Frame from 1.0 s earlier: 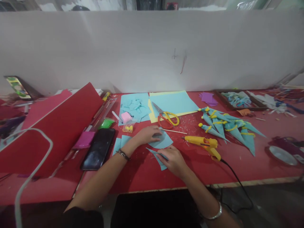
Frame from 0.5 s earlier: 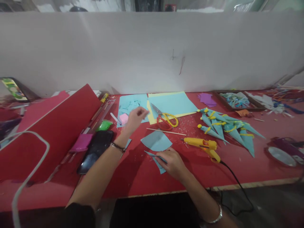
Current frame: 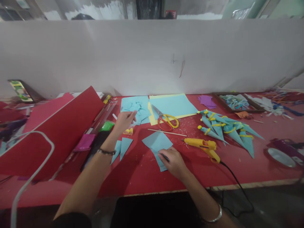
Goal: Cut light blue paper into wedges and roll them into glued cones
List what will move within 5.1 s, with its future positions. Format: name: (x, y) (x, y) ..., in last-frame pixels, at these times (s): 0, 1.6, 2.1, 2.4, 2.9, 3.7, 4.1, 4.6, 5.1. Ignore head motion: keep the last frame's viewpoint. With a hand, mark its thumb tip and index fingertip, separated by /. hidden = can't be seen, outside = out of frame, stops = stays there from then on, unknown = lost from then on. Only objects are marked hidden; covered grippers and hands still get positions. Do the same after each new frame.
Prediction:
light blue folded paper wedge: (160, 161) (159, 176) (144, 166) (140, 162) (136, 152) (131, 131) (122, 130) (121, 125) (121, 128)
scissors with yellow and red handles: (164, 117) (164, 117) (164, 117) (164, 117) (161, 118) (160, 131) (165, 150) (163, 155) (163, 157)
left hand: (137, 113)/(136, 121) (157, 168)/(152, 182) (151, 167)/(150, 177) (147, 161)/(143, 173) (133, 151)/(133, 164) (133, 133)/(131, 144) (132, 125)/(135, 133) (130, 122)/(134, 128) (129, 125)/(134, 133)
right hand: (159, 154)/(157, 157) (155, 164)/(156, 171) (152, 162)/(158, 175) (145, 154)/(155, 164) (165, 121)/(165, 119) (156, 134)/(158, 141) (159, 163)/(162, 156) (156, 170)/(165, 161) (155, 171)/(165, 161)

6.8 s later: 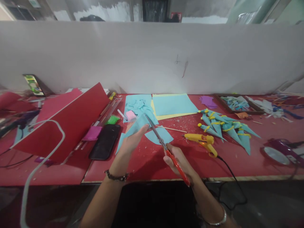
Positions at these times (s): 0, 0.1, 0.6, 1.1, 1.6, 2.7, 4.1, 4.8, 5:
light blue folded paper wedge: (137, 124) (137, 124) (138, 125) (133, 119) (129, 136) (131, 138) stops
scissors with yellow and red handles: (165, 147) (165, 147) (164, 148) (164, 150) (169, 146) (171, 146) (156, 106) (163, 112) (163, 112)
thin light blue paper scrap: hidden hidden hidden hidden hidden hidden (134, 142) (138, 142) (147, 134)
left hand: (147, 124)/(148, 121) (148, 124)/(149, 122) (148, 125)/(148, 127) (139, 113)/(137, 115) (129, 137)/(125, 142) (128, 109)/(131, 108) (136, 121)/(136, 126) (135, 120)/(138, 121) (140, 120)/(141, 119)
right hand: (161, 157)/(167, 157) (159, 158)/(165, 155) (159, 154)/(164, 155) (158, 156)/(164, 157) (165, 155)/(172, 157) (167, 155)/(174, 157) (155, 107)/(156, 111) (140, 138)/(138, 129) (142, 144)/(144, 133)

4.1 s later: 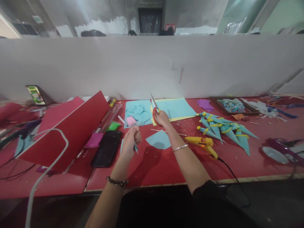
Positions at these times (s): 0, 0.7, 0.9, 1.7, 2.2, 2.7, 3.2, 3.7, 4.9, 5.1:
light blue fan-shaped paper piece: (159, 140) (159, 140) (159, 140) (159, 140) (159, 140) (159, 140) (159, 140) (159, 140) (159, 157) (160, 159)
scissors with yellow and red handles: (156, 111) (163, 117) stops
thin light blue paper scrap: (136, 147) (140, 147) (148, 139) (154, 136) (153, 135) (148, 138) (146, 121) hidden hidden hidden
left hand: (138, 127)/(138, 132) (137, 126)/(139, 127) (141, 125)/(142, 124) (151, 134)/(152, 133) (149, 134)/(146, 138) (150, 136)/(148, 147) (149, 123)/(146, 132) (137, 110)/(137, 114) (132, 144)/(129, 136) (117, 144)/(106, 134)
right hand: (155, 113)/(156, 116) (142, 143)/(140, 134) (144, 149)/(145, 138) (157, 139)/(158, 133) (162, 138)/(162, 135) (158, 142)/(160, 140) (162, 140)/(161, 134) (158, 156)/(157, 144) (168, 157)/(164, 160) (168, 158)/(165, 160)

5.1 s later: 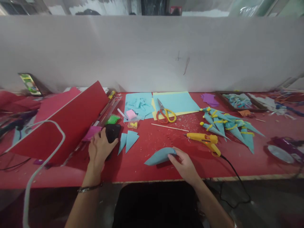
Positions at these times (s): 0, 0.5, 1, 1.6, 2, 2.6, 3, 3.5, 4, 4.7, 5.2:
light blue fan-shaped paper piece: (161, 156) (160, 152) (162, 156) (153, 147) (157, 152) (158, 153) (159, 154) (159, 152) (159, 151) stops
left hand: (116, 138)/(104, 127) (122, 138)/(115, 128) (158, 152)/(157, 155) (153, 150)/(151, 143) (155, 167)/(161, 155) (159, 168)/(162, 163) (156, 167)/(160, 163) (156, 162)/(157, 163) (156, 160)/(156, 162) (154, 158)/(155, 160) (156, 159)/(155, 158)
right hand: (168, 154)/(165, 156) (168, 152)/(164, 150) (168, 149)/(165, 139) (166, 159)/(159, 157) (169, 157)/(163, 156) (169, 162)/(165, 160) (171, 161)/(169, 162) (173, 159)/(173, 162) (172, 158)/(170, 159) (172, 155)/(171, 157) (164, 156)/(165, 159)

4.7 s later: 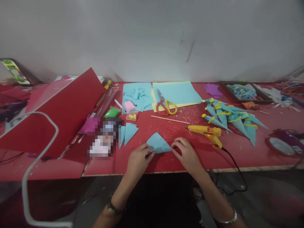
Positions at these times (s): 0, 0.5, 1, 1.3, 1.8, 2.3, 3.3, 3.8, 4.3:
light blue fan-shaped paper piece: (158, 144) (156, 144) (157, 144) (156, 144) (158, 144) (157, 143) (156, 144) (162, 151) (162, 157)
left hand: (154, 151)/(154, 153) (156, 152)/(154, 151) (151, 149)/(147, 153) (150, 149)/(145, 155) (148, 148)/(145, 154) (150, 149)/(153, 141) (146, 161)/(149, 153) (156, 169)/(159, 150) (157, 170)/(159, 162)
right hand: (172, 148)/(171, 149) (164, 149)/(165, 151) (163, 148)/(165, 151) (163, 148)/(166, 151) (172, 147)/(173, 151) (168, 152)/(161, 150) (170, 156)/(162, 148) (167, 170)/(162, 150) (166, 166)/(164, 164)

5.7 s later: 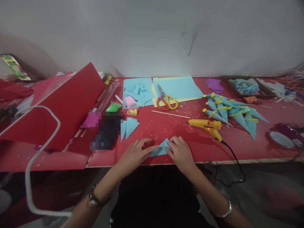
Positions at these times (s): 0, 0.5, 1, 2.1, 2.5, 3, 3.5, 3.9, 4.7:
light blue fan-shaped paper piece: (161, 149) (163, 145) (162, 146) (163, 146) (160, 147) (166, 146) (164, 139) (164, 140) (162, 138)
yellow hot glue gun: (208, 126) (208, 126) (208, 126) (208, 126) (208, 126) (208, 126) (208, 126) (208, 119) (178, 138)
left hand: (146, 153)/(158, 147) (150, 157)/(162, 153) (144, 170)/(154, 154) (141, 167)/(149, 157) (152, 156)/(156, 145) (162, 164)/(167, 149) (159, 145)/(164, 137) (160, 144)/(166, 140) (159, 144)/(165, 139)
right hand: (165, 146)/(168, 149) (165, 143)/(168, 145) (166, 147)/(165, 140) (180, 148)/(176, 142) (168, 148)/(165, 147) (187, 148)/(181, 152) (207, 135)/(218, 124) (209, 129)/(211, 122) (183, 144)/(185, 137)

